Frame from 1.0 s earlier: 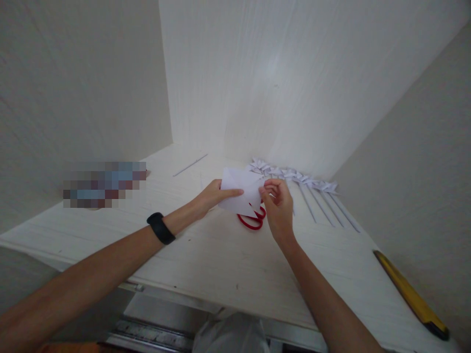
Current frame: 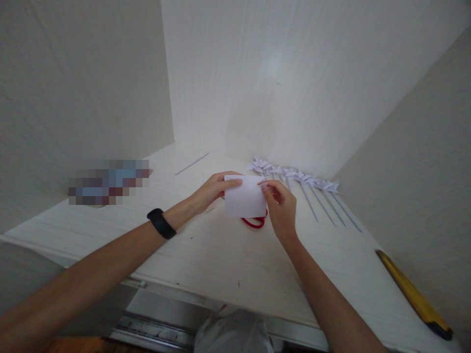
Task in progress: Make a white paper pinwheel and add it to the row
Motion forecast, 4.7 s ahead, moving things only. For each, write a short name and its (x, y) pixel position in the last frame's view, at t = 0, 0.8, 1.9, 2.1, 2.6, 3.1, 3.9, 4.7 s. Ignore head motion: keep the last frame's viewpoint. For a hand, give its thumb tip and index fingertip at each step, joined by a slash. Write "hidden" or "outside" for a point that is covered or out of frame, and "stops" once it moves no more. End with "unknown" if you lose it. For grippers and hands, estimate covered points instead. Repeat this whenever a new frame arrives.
white paper square: (245, 196) (240, 214) (236, 216) (236, 217) (233, 217) (235, 220) (230, 213) (195, 211)
red-handled scissors: (251, 219) (251, 219) (251, 219) (251, 219) (251, 219) (251, 219) (252, 216) (248, 204)
left hand: (243, 184)/(246, 181) (244, 197)/(243, 196) (245, 197)/(244, 197) (246, 197)/(244, 197) (244, 197)/(244, 196) (245, 198)/(244, 197) (240, 195)/(236, 194) (210, 199)/(209, 200)
right hand: (264, 186)/(259, 187) (252, 194)/(251, 192) (254, 191)/(249, 196) (250, 194)/(250, 197) (250, 193)/(247, 197) (245, 198)/(246, 198) (249, 205)/(249, 203) (249, 208)/(254, 202)

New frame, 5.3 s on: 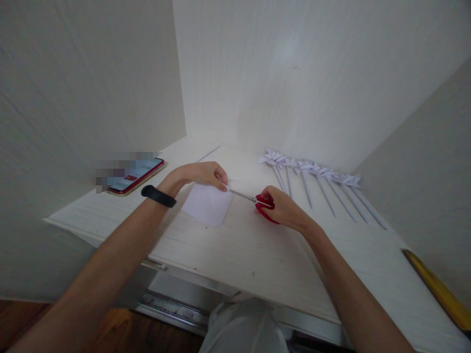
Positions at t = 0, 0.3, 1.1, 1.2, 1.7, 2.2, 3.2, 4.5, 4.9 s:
white paper square: (208, 203) (208, 202) (206, 204) (205, 204) (205, 205) (207, 205) (237, 191) (243, 216) (242, 211)
red-handled scissors: (257, 201) (255, 201) (254, 202) (254, 203) (255, 203) (256, 201) (263, 210) (271, 214) (271, 214)
left hand: (225, 191)/(224, 191) (225, 191)/(224, 191) (224, 194)/(223, 192) (223, 194)/(222, 193) (224, 196)/(223, 195) (225, 194)/(222, 193) (247, 174)/(242, 173) (258, 204)/(250, 209) (259, 197)/(255, 202)
right hand: (258, 206)/(262, 201) (258, 207)/(262, 202) (257, 208)/(262, 205) (257, 209)/(261, 206) (258, 208)/(262, 206) (258, 207)/(261, 202) (261, 194)/(259, 198) (258, 199)/(257, 197) (262, 189)/(259, 193)

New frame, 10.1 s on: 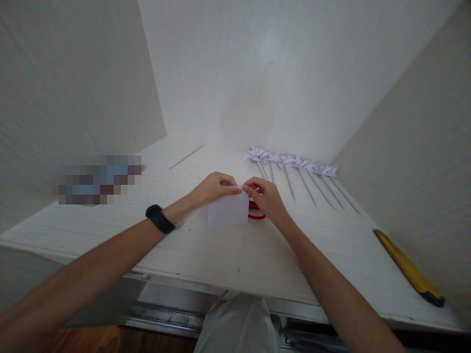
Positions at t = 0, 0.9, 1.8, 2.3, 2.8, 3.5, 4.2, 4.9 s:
white paper square: (228, 206) (228, 208) (234, 195) (233, 206) stops
left hand: (242, 191)/(236, 194) (243, 192)/(237, 196) (234, 179)/(230, 182) (235, 190)/(233, 191) (243, 194)/(240, 197) (242, 188)/(239, 196) (242, 189)/(241, 193) (241, 192)/(241, 195)

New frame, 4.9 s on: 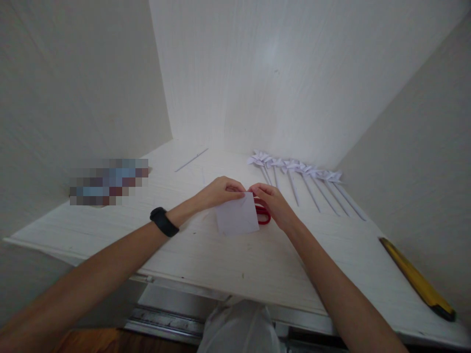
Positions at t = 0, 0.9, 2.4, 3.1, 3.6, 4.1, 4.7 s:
right hand: (252, 188)/(250, 195) (244, 197)/(247, 196) (250, 196)/(249, 195) stops

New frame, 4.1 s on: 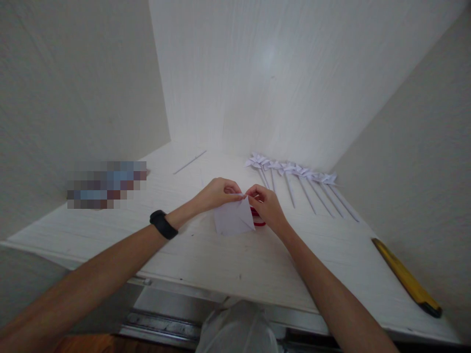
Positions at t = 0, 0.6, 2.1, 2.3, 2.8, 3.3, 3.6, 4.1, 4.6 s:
white paper square: (235, 215) (231, 217) (237, 206) (233, 202) (232, 212) (230, 210) (231, 215) (233, 217) (238, 217)
left hand: (246, 197)/(241, 198) (246, 200)/(239, 202) (240, 190)/(240, 189) (238, 190)/(236, 190) (243, 200)/(243, 202) (243, 194)/(241, 197) (246, 195)/(242, 198) stops

